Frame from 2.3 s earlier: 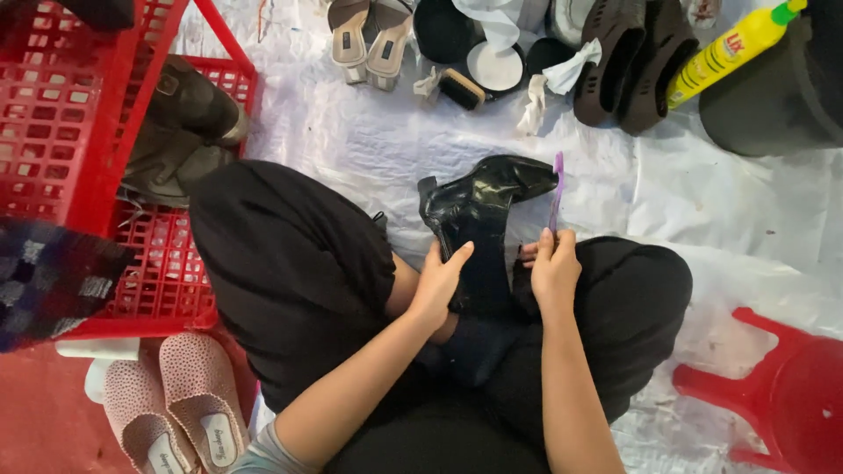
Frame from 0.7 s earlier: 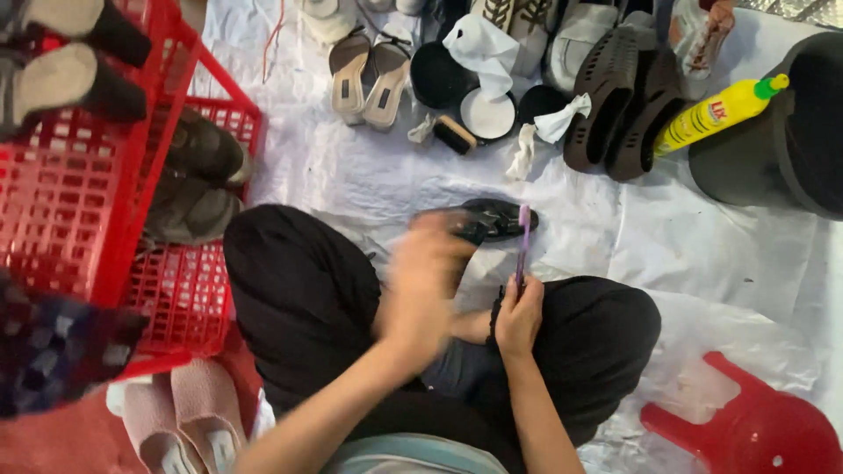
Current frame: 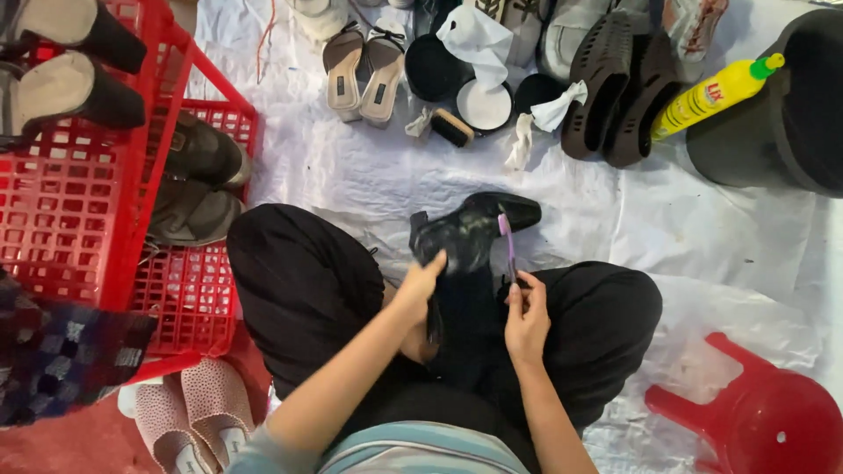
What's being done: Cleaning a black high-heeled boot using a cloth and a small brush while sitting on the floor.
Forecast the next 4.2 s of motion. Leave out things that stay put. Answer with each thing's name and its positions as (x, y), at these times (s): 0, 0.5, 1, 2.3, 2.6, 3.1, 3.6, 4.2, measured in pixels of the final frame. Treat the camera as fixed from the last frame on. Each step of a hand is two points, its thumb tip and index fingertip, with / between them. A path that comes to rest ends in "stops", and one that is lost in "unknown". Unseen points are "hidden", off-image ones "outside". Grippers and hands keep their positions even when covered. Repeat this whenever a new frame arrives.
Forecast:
black high-heeled boot: (466, 250) (461, 266) (462, 269) (460, 266) stops
purple toothbrush: (510, 253) (501, 257) (474, 267) (516, 240) (516, 239) (493, 246) stops
left hand: (448, 248)/(434, 259) (450, 276)/(442, 276) (454, 279)/(446, 277) (462, 292)/(449, 282) stops
right hand: (515, 287)/(519, 276) (514, 287)/(508, 265) (495, 289)/(487, 273) (514, 269)/(505, 253) (514, 268)/(502, 250) (502, 259)/(489, 245) (503, 257)/(490, 241) (505, 272)/(497, 245)

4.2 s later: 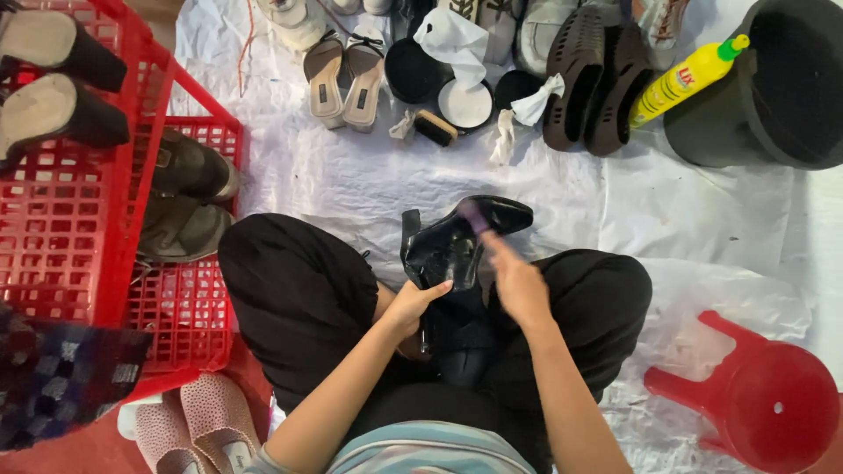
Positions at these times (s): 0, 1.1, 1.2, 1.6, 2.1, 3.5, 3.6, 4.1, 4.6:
purple toothbrush: (487, 236) (491, 234) (491, 235) (491, 237) (491, 236) (479, 238) (489, 232) (481, 230) (463, 252)
right hand: (497, 262)/(488, 235) (501, 268)/(495, 240) (501, 268)/(495, 240) (500, 268)/(495, 241) (500, 268)/(494, 242) (494, 264)/(485, 237) (499, 264)/(490, 236) (492, 253)/(483, 228) (480, 265)/(466, 243)

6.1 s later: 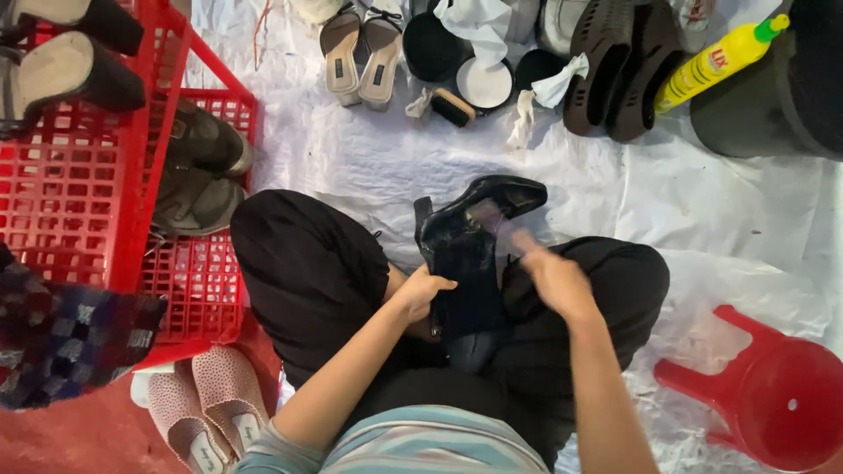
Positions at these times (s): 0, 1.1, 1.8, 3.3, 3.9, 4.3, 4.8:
purple toothbrush: (508, 236) (468, 250) (508, 223) (525, 234) (547, 233) (517, 230) (527, 220)
right hand: (519, 264)/(510, 257) (501, 264)/(497, 274) (509, 249)/(518, 264) (532, 266)/(534, 267) (543, 259)/(550, 248) (522, 263)/(521, 242) (531, 251)/(528, 228)

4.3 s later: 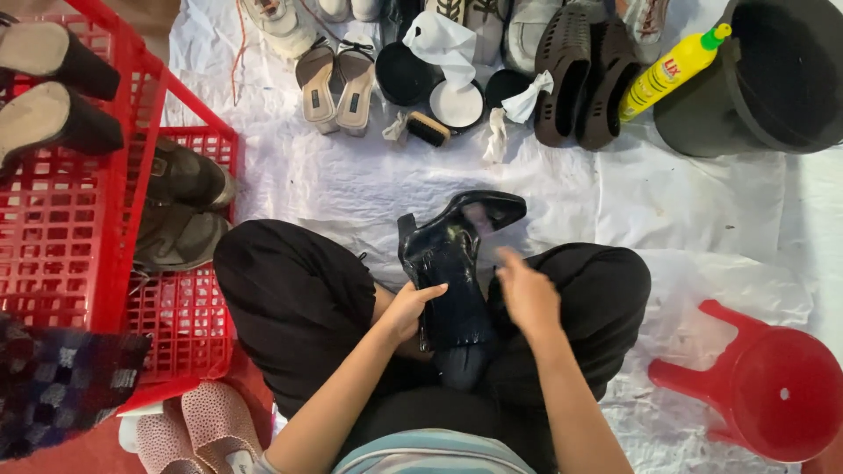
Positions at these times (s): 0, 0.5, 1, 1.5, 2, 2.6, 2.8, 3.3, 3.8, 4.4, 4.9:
purple toothbrush: (495, 242) (503, 231) (506, 226) (475, 241) (479, 256) (517, 238) (475, 254) (499, 251) (477, 267) (478, 256) (452, 267)
left hand: (446, 288)/(437, 274) (448, 288)/(440, 277) (448, 289)/(441, 277) (449, 289)/(443, 277) (450, 289)/(441, 276) (449, 288)/(442, 278) (450, 286)/(442, 276) (457, 269)/(436, 267) (450, 272)/(439, 266) (457, 283)/(447, 267) (454, 283)/(447, 271)
right hand: (502, 274)/(500, 253) (510, 262)/(505, 240) (510, 256)/(503, 238) (497, 265)/(490, 248) (504, 280)/(500, 265) (516, 270)/(514, 259) (498, 283)/(494, 271) (515, 282)/(508, 276) (509, 293)/(505, 287) (501, 277)/(503, 282) (490, 276)/(497, 286)

